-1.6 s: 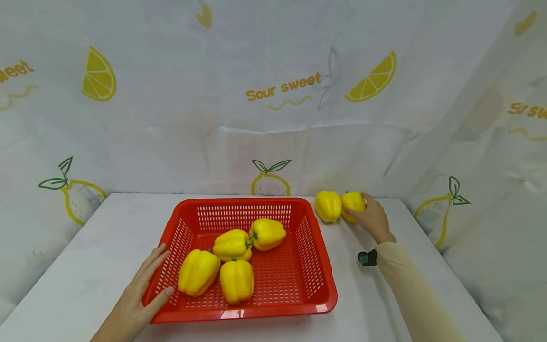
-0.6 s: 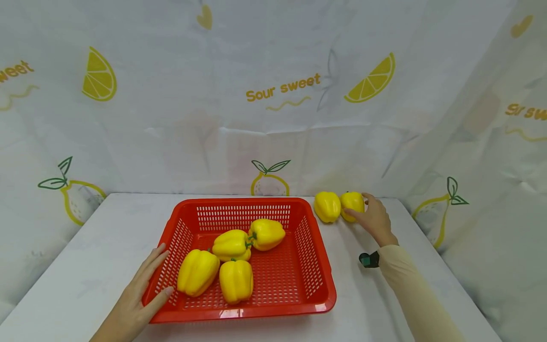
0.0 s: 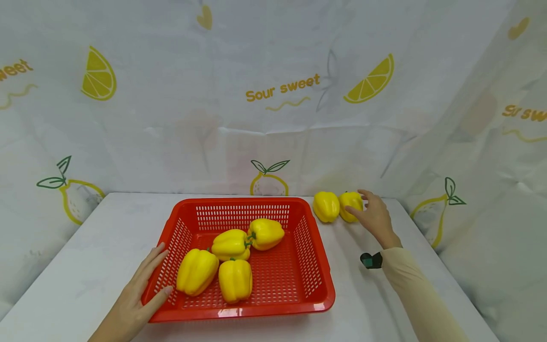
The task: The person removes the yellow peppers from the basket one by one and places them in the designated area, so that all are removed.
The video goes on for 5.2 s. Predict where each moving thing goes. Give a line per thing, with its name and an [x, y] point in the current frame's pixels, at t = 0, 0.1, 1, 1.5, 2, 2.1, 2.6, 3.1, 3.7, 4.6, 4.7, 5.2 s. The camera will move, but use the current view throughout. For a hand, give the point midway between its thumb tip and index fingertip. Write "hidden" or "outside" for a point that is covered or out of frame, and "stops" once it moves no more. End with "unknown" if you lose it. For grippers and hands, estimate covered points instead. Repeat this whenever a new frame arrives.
right hand: [360, 200] [359, 200] [342, 200] [331, 204] [317, 208] [315, 209] [306, 211] [296, 211] [281, 211] [264, 218] [265, 219] [265, 226]

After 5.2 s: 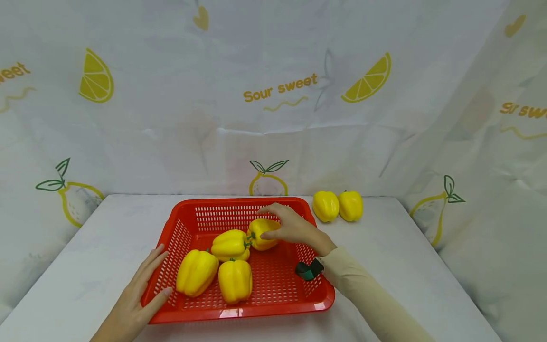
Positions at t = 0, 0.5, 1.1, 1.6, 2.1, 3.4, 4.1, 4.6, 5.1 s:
yellow bell pepper: [265, 235] [264, 235] [263, 234] [265, 238] [267, 240] [263, 237] [271, 230] [284, 221] [300, 214]
right hand: [265, 226] [263, 231] [263, 236] [265, 239] [265, 242] [263, 238] [271, 230] [284, 220] [302, 213]

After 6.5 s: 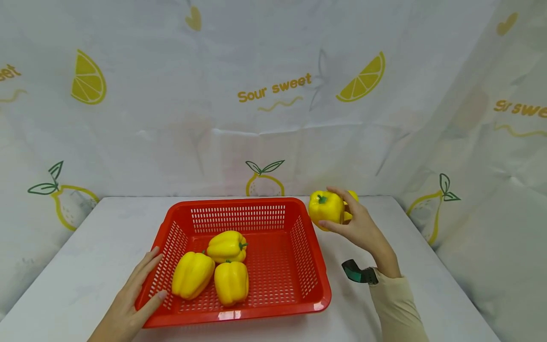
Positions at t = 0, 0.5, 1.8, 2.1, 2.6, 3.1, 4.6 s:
yellow bell pepper: [327, 209] [333, 207] [362, 201] [367, 202] [373, 204] stops
right hand: [330, 206] [339, 204] [373, 196] [378, 197] [383, 199] stops

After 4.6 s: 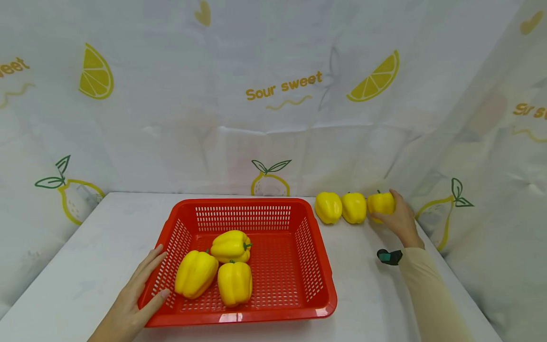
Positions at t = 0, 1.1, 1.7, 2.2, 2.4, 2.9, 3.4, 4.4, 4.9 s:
right hand: [391, 202] [389, 204] [392, 207] [394, 207] [394, 207] [393, 202] [383, 199] [368, 207] [361, 212]

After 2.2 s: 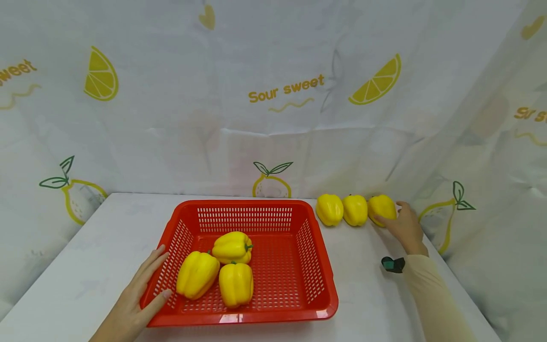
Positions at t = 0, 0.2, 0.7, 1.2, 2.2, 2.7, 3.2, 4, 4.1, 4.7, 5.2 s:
right hand: [395, 210] [395, 210] [394, 204] [385, 201] [370, 209] [363, 215] [352, 222] [330, 240] [328, 241] [313, 251] [299, 259]

